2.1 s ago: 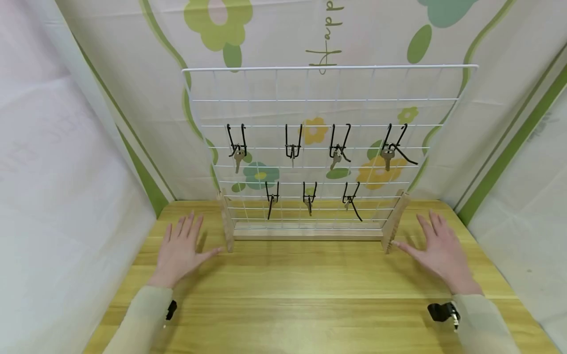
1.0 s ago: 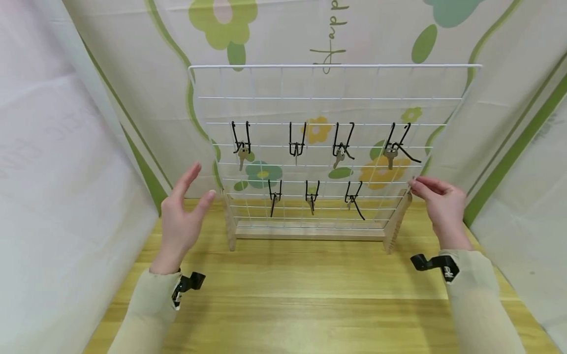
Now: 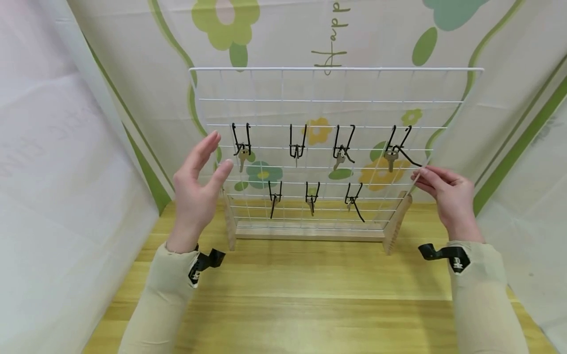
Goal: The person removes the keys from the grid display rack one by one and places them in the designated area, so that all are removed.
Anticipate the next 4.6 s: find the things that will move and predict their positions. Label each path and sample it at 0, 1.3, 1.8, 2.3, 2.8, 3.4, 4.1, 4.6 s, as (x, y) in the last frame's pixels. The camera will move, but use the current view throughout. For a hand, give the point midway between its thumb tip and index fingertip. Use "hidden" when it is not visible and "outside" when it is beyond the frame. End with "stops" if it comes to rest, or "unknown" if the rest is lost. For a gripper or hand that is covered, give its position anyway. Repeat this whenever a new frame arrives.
small silver key: (243, 158) (245, 157) (247, 156) (250, 156) (246, 160) (238, 166) (281, 229) (326, 268)
left hand: (220, 147) (242, 148) (247, 148) (247, 152) (243, 156) (231, 164) (278, 229) (326, 260)

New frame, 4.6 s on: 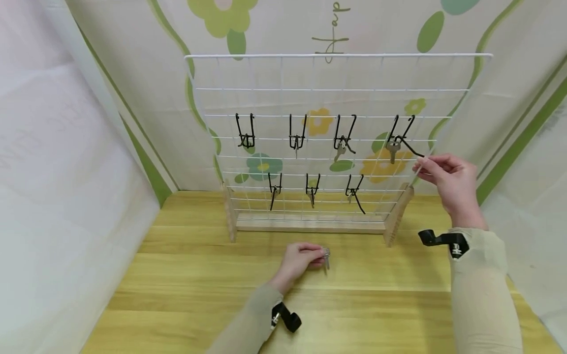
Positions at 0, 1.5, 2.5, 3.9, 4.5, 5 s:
small silver key: (326, 261) (366, 261) stops
left hand: (326, 253) (366, 255) (358, 249) (295, 160) (295, 147) (297, 145)

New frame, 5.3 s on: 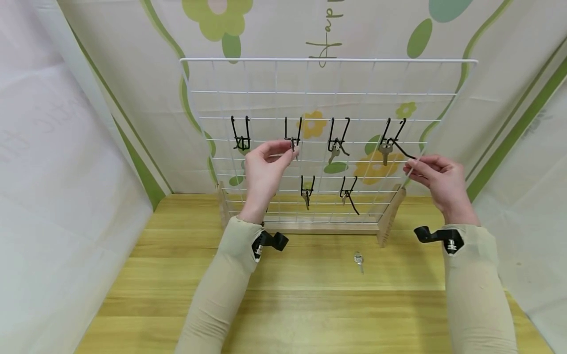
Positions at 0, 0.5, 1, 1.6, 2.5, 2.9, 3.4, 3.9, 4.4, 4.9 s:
small silver key: (296, 150) (289, 154) (291, 162) (309, 197) (334, 256) (347, 263) stops
left hand: (293, 147) (289, 145) (287, 152) (306, 186) (336, 247) (349, 254) (349, 255) (346, 256) (344, 256) (342, 249)

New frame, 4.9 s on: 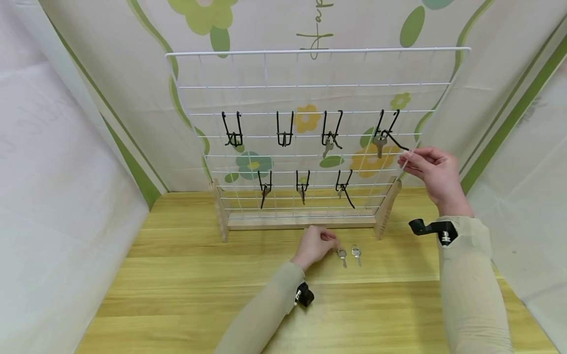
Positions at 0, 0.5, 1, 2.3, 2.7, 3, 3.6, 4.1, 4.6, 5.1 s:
small silver key: (329, 147) (329, 147) (329, 147) (330, 144) (334, 144) (335, 145) (340, 154) (351, 162) (358, 183) (332, 225)
left hand: (339, 243) (335, 218) (328, 187) (333, 142) (335, 139) (336, 139) (340, 146) (350, 153) (359, 175) (333, 217)

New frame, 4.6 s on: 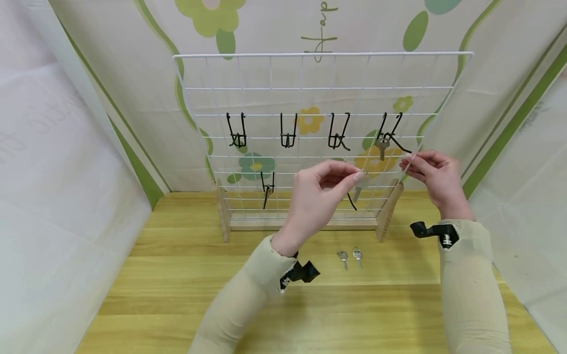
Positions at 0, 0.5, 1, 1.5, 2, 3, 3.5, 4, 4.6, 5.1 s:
small silver key: (360, 185) (334, 226) (325, 254) (331, 259) stops
left hand: (361, 177) (334, 218) (325, 247) (329, 255) (332, 257) (327, 256) (326, 255) (323, 244) (346, 197) (382, 162)

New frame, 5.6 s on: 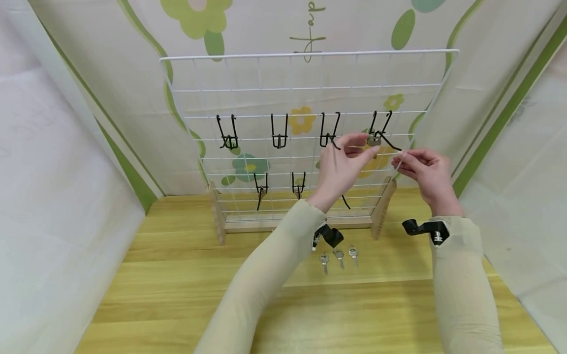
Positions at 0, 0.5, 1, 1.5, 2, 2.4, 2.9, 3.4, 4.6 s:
darker metal key: (374, 143) (375, 143) (376, 148) (381, 155) (394, 165) (404, 180) (361, 207) (313, 246) (309, 264)
left hand: (377, 142) (381, 139) (381, 136) (387, 141) (403, 152) (412, 169) (365, 198) (317, 237) (313, 259)

